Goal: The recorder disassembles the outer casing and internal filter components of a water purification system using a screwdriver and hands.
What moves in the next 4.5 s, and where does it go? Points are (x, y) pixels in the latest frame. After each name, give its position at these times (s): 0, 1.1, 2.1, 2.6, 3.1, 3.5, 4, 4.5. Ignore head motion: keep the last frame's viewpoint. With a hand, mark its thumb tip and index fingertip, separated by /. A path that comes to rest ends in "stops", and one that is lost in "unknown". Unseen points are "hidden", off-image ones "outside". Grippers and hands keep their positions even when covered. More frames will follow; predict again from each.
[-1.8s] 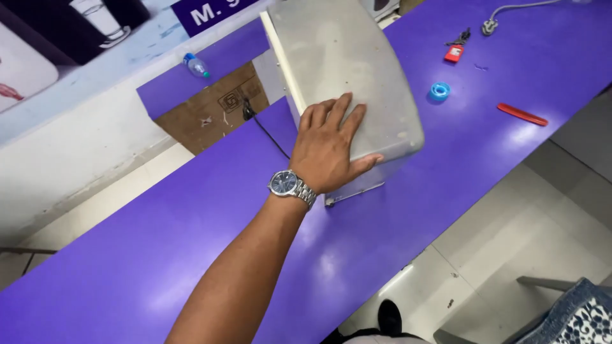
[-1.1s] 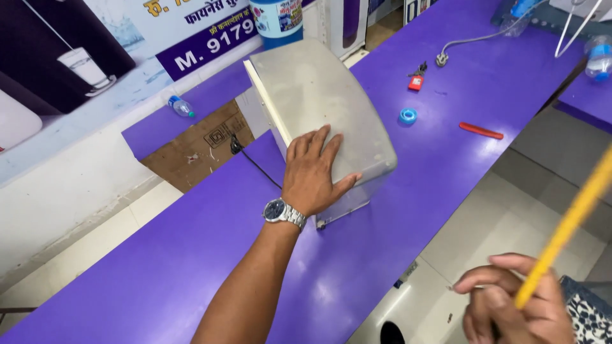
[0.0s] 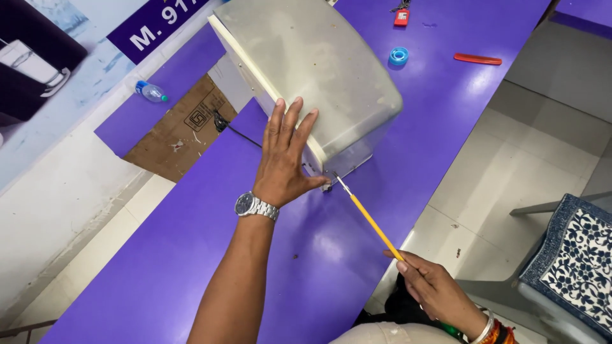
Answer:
translucent plastic purifier cover: (314, 81) (317, 84) (315, 82) (321, 84) stops
yellow screwdriver shaft: (373, 225) (367, 226) (367, 223) (368, 223) (368, 221) (366, 216) (368, 208) (362, 213)
green screwdriver handle: (449, 330) (439, 317) (431, 300) (436, 307) (442, 307) (433, 301) (430, 299) (427, 298)
right hand: (402, 264)/(384, 256) (397, 259)/(379, 275) (392, 245)/(383, 264) (390, 242)/(382, 266) (388, 238)/(378, 262) (382, 235)/(378, 251) (376, 233)/(375, 238) (375, 233)/(374, 252)

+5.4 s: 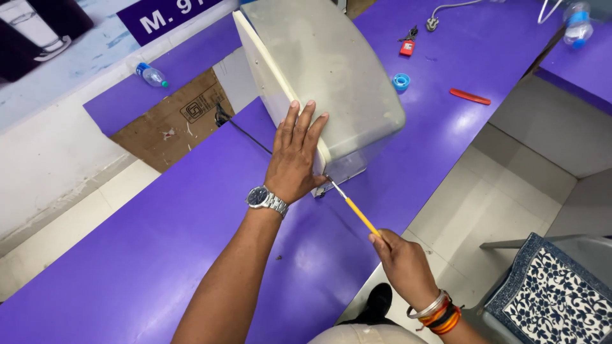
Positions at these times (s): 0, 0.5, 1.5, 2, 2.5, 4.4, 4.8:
yellow screwdriver shaft: (361, 216) (363, 219) (360, 221) (375, 230) (377, 237) (373, 233) (375, 232)
green screwdriver handle: hidden hidden hidden hidden (414, 298) (403, 276) (410, 277)
left hand: (326, 185)/(325, 116) (327, 187)/(324, 119) (324, 181)/(333, 181) (323, 210)/(333, 210) (357, 195)/(361, 193) (352, 191)/(357, 191) (351, 189)/(355, 189)
right hand: (367, 240)/(368, 246) (374, 235)/(375, 235) (368, 239)/(373, 245) (380, 249)/(380, 256) (393, 278)/(392, 272) (412, 261)/(398, 273) unknown

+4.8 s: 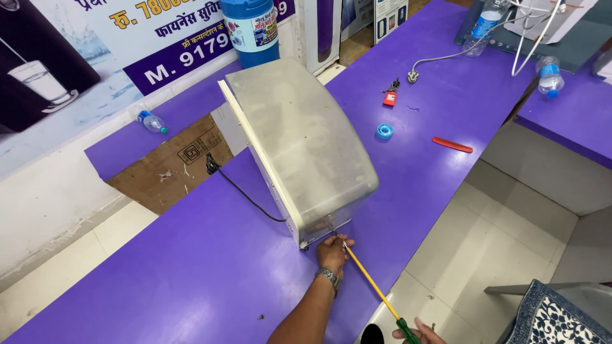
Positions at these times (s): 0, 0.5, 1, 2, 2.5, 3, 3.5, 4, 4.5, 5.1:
cream water purifier body: (274, 162) (274, 162) (274, 162) (274, 162) (274, 162) (272, 164) (273, 171) (262, 170) (269, 163) (269, 152)
translucent plastic purifier cover: (306, 143) (306, 143) (306, 143) (306, 143) (306, 143) (312, 158) (301, 165) (286, 167) (280, 144) (279, 158)
yellow screwdriver shaft: (368, 283) (370, 281) (371, 278) (385, 280) (397, 217) (396, 196) stops
green screwdriver handle: (406, 337) (418, 340) (424, 337) (440, 339) (410, 272) (388, 256) stops
left hand: (341, 238)/(346, 238) (337, 233)/(339, 234) (336, 232)/(336, 233) (330, 228)/(336, 229) (325, 243)/(336, 258) (301, 188)/(263, 175) (255, 187)/(243, 168) (215, 175)/(212, 164) (193, 180)/(174, 193) (197, 205)/(176, 201)

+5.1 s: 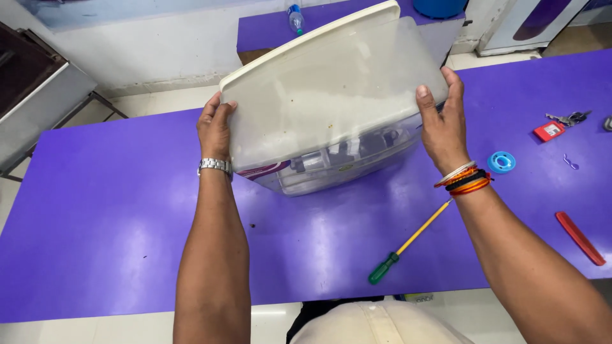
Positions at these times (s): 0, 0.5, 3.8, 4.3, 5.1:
cream water purifier body: (320, 96) (294, 107) stops
translucent plastic purifier cover: (333, 110) (336, 119) (560, 205) (566, 117) (484, 102)
left hand: (232, 102)/(224, 88) (229, 117)/(221, 104) (542, 289)/(515, 293) (575, 209)/(569, 210) (484, 180)/(475, 213)
right hand: (420, 88)/(443, 68) (440, 96)/(451, 82) unknown

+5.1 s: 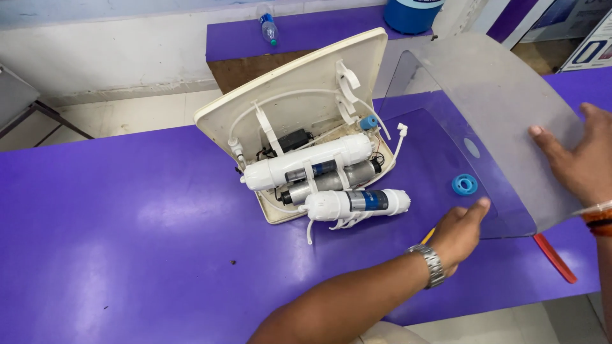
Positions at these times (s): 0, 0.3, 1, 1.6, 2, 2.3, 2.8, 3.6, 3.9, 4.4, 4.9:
translucent plastic purifier cover: (497, 134) (452, 151) stops
yellow screwdriver shaft: (428, 235) (428, 235) (428, 235) (428, 235) (428, 235) (408, 255) (399, 265) (356, 215) (339, 190) (374, 223) (391, 173)
green screwdriver handle: hidden (372, 306) (372, 306) (372, 306) (372, 306) (374, 299) (360, 300) (322, 141) (331, 163) (311, 149) (289, 132)
white filter cartridge with clips: (357, 204) (357, 204) (349, 208) (365, 228) (353, 233) (335, 182) (327, 177) (328, 209) (316, 221) (307, 211) (313, 195)
left hand: (487, 205)/(477, 236) (373, 269)/(392, 268) (227, 253)/(235, 237) (315, 223)/(318, 213) (329, 173)/(332, 172) (316, 151)/(307, 141) (315, 145)/(294, 131) (312, 161)/(313, 124) (306, 162)/(321, 134) (308, 156)/(303, 131) (322, 163)/(303, 126)
right hand: (537, 134)/(582, 118) (495, 207)/(514, 196) (382, 223)/(385, 193) (393, 270)/(384, 251) (385, 269)/(363, 265) (409, 264)/(397, 243) (407, 273)/(402, 261) (349, 184)/(347, 191) (351, 189)/(346, 203) (387, 229)/(384, 227) (368, 164)/(363, 153)

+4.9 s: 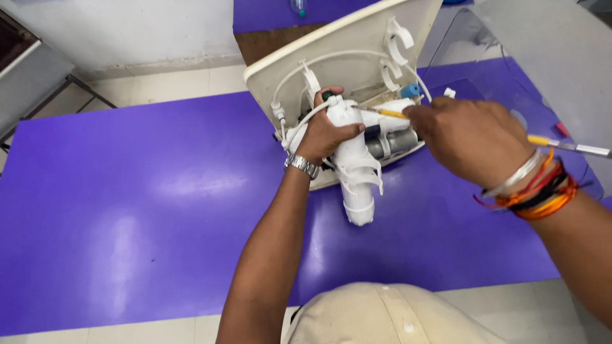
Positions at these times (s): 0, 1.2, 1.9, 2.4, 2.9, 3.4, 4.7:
yellow screwdriver shaft: (469, 129) (431, 190) (391, 177) (418, 183) (442, 214) (422, 207) (462, 293)
green screwdriver handle: (328, 97) hidden (326, 103) (350, 131) (343, 163) (333, 174) (378, 128)
white filter cartridge with clips: (353, 162) (354, 174) (363, 174) (388, 192) (436, 245) (414, 239) (417, 234)
left hand: (362, 129)/(342, 90) (321, 105)/(337, 110) (333, 105)/(339, 103) (347, 121)/(353, 124) (336, 146)/(344, 148) (324, 155)/(337, 155) (368, 130)/(366, 122)
right hand: (424, 126)/(417, 115) (385, 169)/(387, 155) (375, 177)/(383, 175) (391, 208)/(400, 181) (427, 233)/(441, 222) (404, 231)/(424, 224) (412, 150)/(416, 120)

